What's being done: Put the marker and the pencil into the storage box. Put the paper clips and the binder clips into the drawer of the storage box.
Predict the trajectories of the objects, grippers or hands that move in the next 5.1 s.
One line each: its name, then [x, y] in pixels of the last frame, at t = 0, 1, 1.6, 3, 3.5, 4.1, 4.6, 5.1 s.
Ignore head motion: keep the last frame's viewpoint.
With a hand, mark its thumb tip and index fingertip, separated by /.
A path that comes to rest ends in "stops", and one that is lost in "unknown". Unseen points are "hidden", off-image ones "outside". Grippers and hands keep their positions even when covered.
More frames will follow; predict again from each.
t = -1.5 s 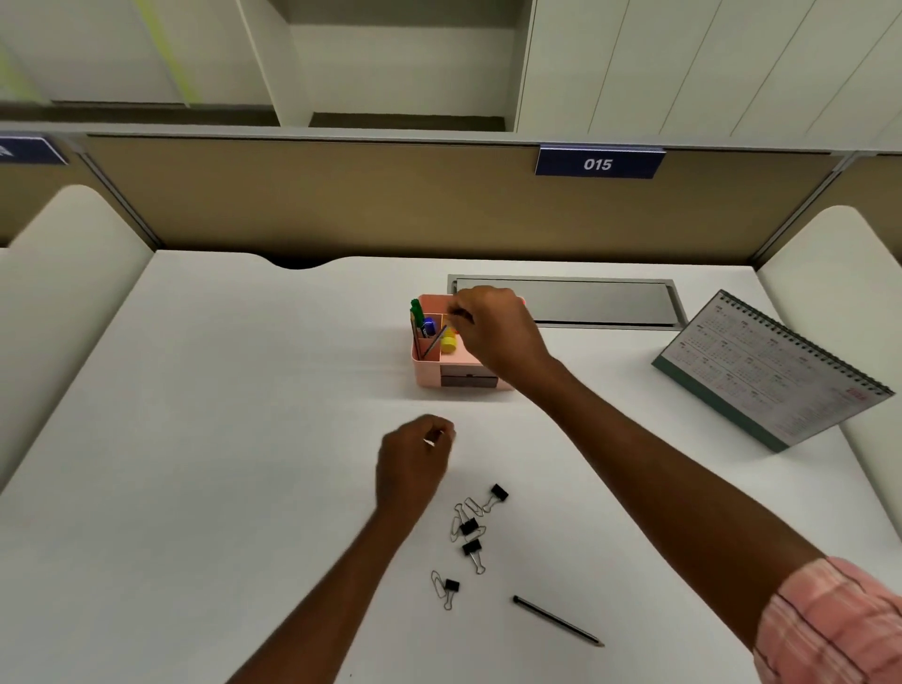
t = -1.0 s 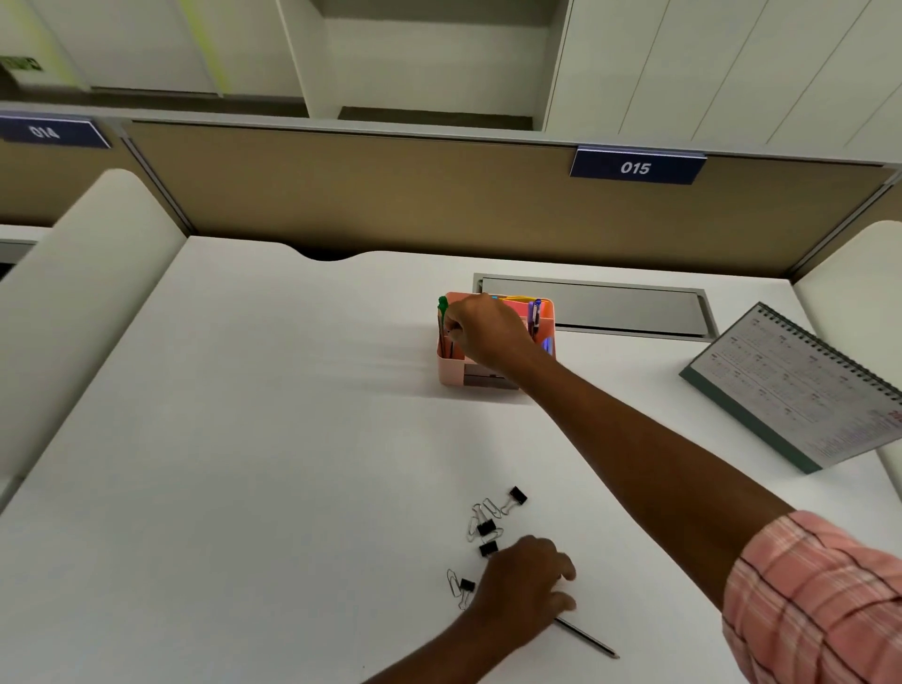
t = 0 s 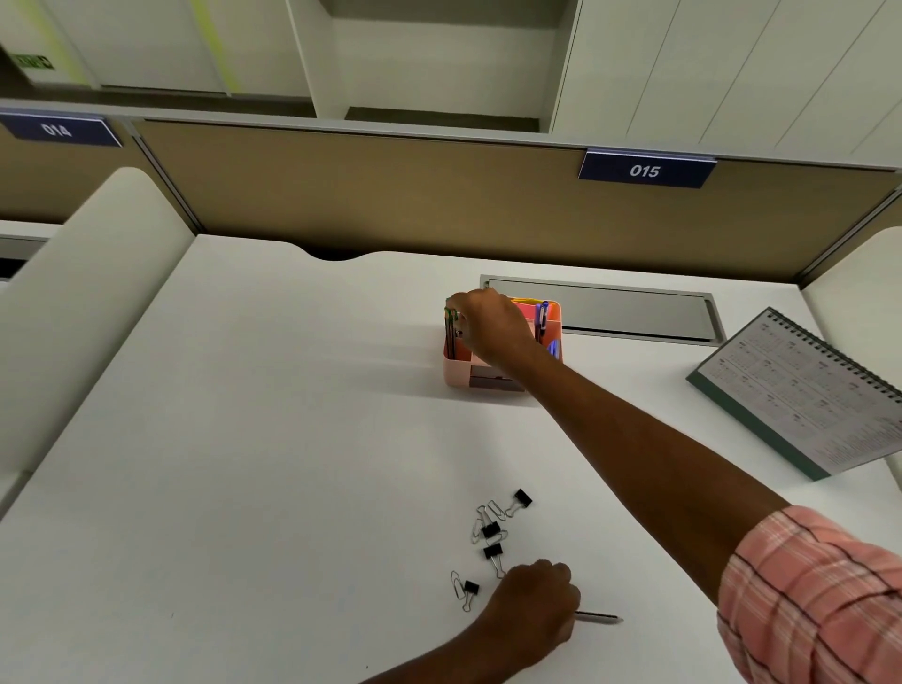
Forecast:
black striped pencil: [581, 616] [492, 367] [470, 325] hidden hidden hidden hidden hidden
lower clear plastic drawer: [496, 384] [496, 384] [496, 384] [496, 384] [496, 384] [497, 388] [499, 402] [493, 405]
left hand: [565, 614]/[553, 610] [479, 390]/[475, 383] [458, 395]/[455, 382] [486, 423]/[479, 391] [497, 422]/[485, 376] [486, 412]/[481, 362] [485, 412]/[481, 360] [477, 453]/[478, 423]
right hand: [472, 319]/[461, 315] [503, 344]/[501, 342] [484, 290]/[478, 296] [513, 413]/[516, 397] [500, 425]/[501, 373] [495, 433]/[499, 385] [491, 453]/[499, 405] [534, 478]/[520, 465]

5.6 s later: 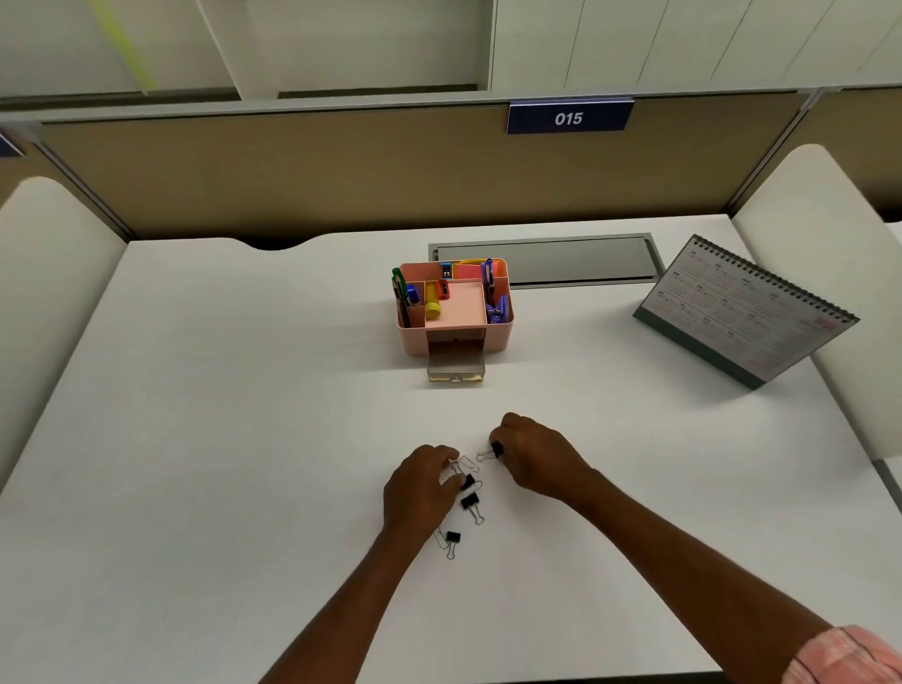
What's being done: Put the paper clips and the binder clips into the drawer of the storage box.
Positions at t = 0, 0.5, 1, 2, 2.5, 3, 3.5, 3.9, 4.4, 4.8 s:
black binder clip: [496, 450] [462, 348] [456, 359] stops
black binder clip: [467, 481] [464, 480] [463, 480] [463, 474] [440, 369] [463, 361] [462, 361] [454, 366] stops
black binder clip: [471, 502] [471, 502] [471, 502] [471, 502] [471, 502] [471, 502] [471, 502] [471, 502] [476, 501] [474, 389]
left hand: [461, 472]/[457, 453] [471, 482]/[460, 458] [469, 489]/[458, 473] [473, 479]/[461, 468] [452, 374]/[433, 364] [458, 364]/[450, 361] [454, 363]/[442, 359] [437, 388]/[441, 395] [430, 467]/[433, 475] [472, 547]/[444, 539]
right hand: [505, 450]/[500, 447] [465, 350]/[468, 342] [468, 353]/[469, 353] [514, 459]/[513, 452] [511, 497]/[504, 498] [511, 495]/[508, 496] [512, 493]/[508, 496] [486, 502]/[499, 502] [471, 501]/[483, 496] [465, 396]/[475, 387]

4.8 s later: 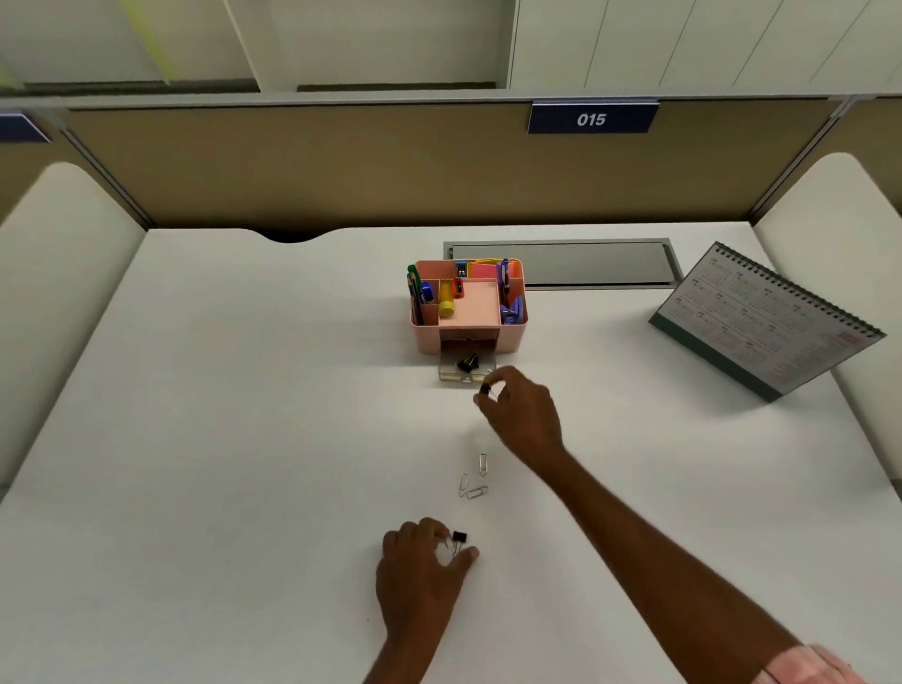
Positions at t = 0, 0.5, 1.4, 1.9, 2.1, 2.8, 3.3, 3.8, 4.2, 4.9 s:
lower clear plastic drawer: [467, 368] [467, 368] [467, 368] [467, 368] [467, 368] [467, 368] [467, 368] [468, 364] [467, 345] [474, 336]
black binder clip: [485, 389] [472, 357] hidden hidden hidden hidden hidden hidden hidden hidden
black binder clip: [459, 537] [459, 537] [456, 536] [454, 528] [454, 520] [469, 358] [463, 363] hidden hidden hidden
left hand: [477, 547]/[449, 538] [469, 547]/[446, 541] [472, 546]/[453, 539] [469, 534]/[448, 525] [465, 519]/[451, 515] [467, 357]/[458, 358] [438, 350]/[443, 362] [421, 358]/[442, 372] [416, 338]/[437, 353] [426, 349]/[442, 365]
right hand: [476, 396]/[486, 387] [471, 361]/[480, 351] [495, 422]/[502, 418] [504, 472]/[527, 477] [503, 471]/[526, 477] [502, 481]/[524, 486] [503, 448]/[510, 454] [482, 383]/[480, 375] [481, 364]/[487, 354] [484, 366]/[482, 362]

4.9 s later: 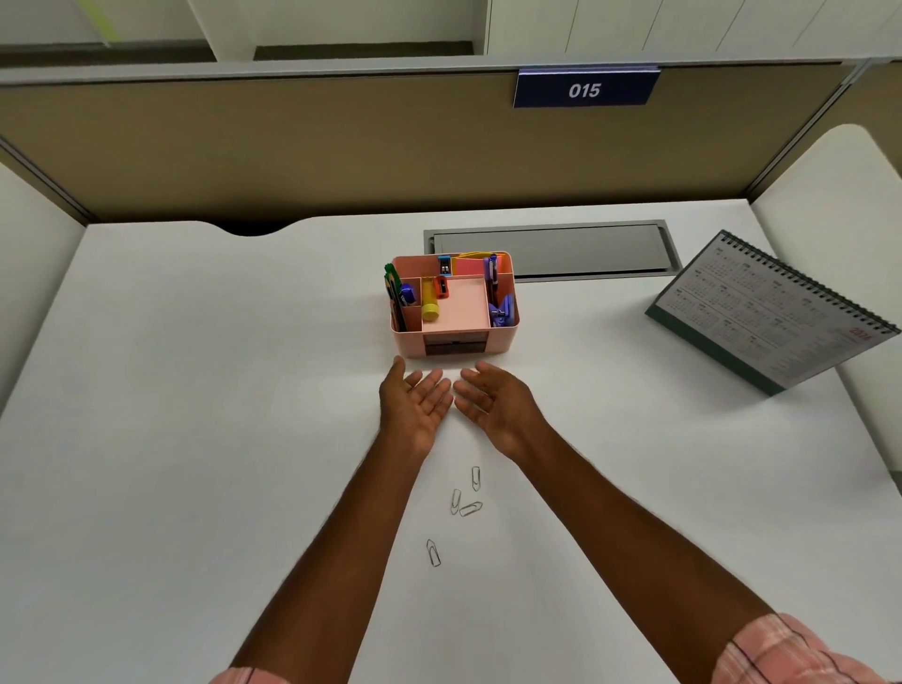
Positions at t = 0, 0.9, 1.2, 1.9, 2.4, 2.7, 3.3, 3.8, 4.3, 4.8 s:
upper clear plastic drawer: [455, 337] [458, 337] [464, 336] [457, 351] [459, 358] stops
left hand: [410, 359]/[429, 372] [437, 355]/[429, 320] [442, 334]/[429, 349] [430, 360]/[427, 326] [433, 364]/[430, 326] [427, 388]/[418, 345] [467, 507]/[457, 494] [450, 496]/[447, 515] [442, 510]/[451, 517] [435, 519]/[454, 508]
right hand: [475, 375]/[473, 369] [438, 367]/[449, 349] [433, 364]/[443, 343] [447, 362]/[438, 374] [449, 373]/[440, 390] [471, 416]/[475, 414] [506, 495]/[492, 491] [522, 511]/[511, 524] [513, 504]/[513, 522] [523, 510]/[520, 530]

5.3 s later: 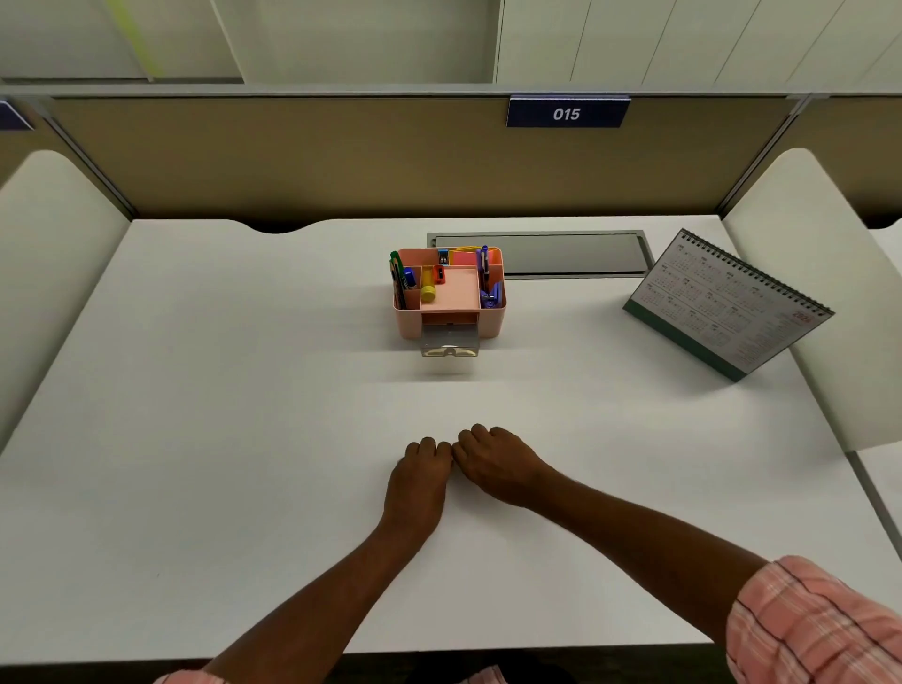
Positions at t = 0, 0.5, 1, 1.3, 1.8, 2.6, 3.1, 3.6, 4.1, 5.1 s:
metal paper clip: hidden hidden hidden hidden [432, 455] [448, 326] [452, 331] hidden hidden hidden
metal paper clip: [452, 456] [452, 456] [452, 456] [452, 456] [452, 456] [452, 456] [454, 454] [456, 445] [452, 324] hidden
left hand: [425, 491]/[439, 479] [424, 462]/[437, 458] [431, 455]/[436, 458] [429, 456]/[436, 461] [426, 450]/[435, 448] [450, 317]/[446, 320] [448, 320]/[442, 322] [432, 334]/[430, 329] [426, 470]/[430, 462] [425, 492]/[414, 493]
right hand: [481, 449]/[487, 466] [472, 378]/[476, 386] [456, 334]/[462, 327] [453, 337]/[458, 327] [450, 382]/[456, 386] [471, 462]/[467, 464] [474, 462]/[472, 465] [475, 450]/[477, 457] [463, 332]/[463, 337] [464, 329]/[466, 332]

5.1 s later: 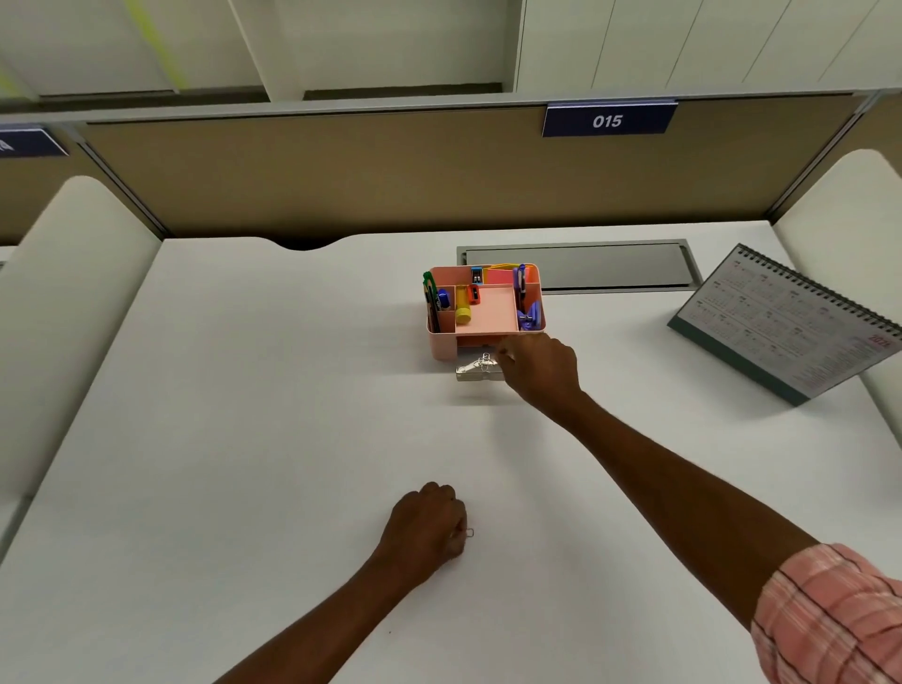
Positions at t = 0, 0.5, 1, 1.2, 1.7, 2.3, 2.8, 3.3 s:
upper clear plastic drawer: [483, 365] [483, 365] [483, 365] [483, 365] [483, 365] [483, 365] [483, 365] [485, 347]
metal paper clip: [467, 533] [475, 506] [484, 478] [486, 441] [488, 354] hidden hidden hidden
left hand: [465, 528]/[453, 527] [441, 535]/[445, 536] [477, 476]/[474, 477] [477, 441]/[476, 442] [476, 358]/[472, 351] [443, 364]/[443, 365] [432, 374]/[465, 383] [428, 344]/[466, 355]
right hand: [503, 353]/[505, 356] [492, 450]/[490, 444] [491, 477]/[484, 474] [489, 440]/[488, 439] [500, 355]/[500, 353] [506, 347]/[506, 348] [532, 362]/[513, 393] [537, 331]/[509, 351]

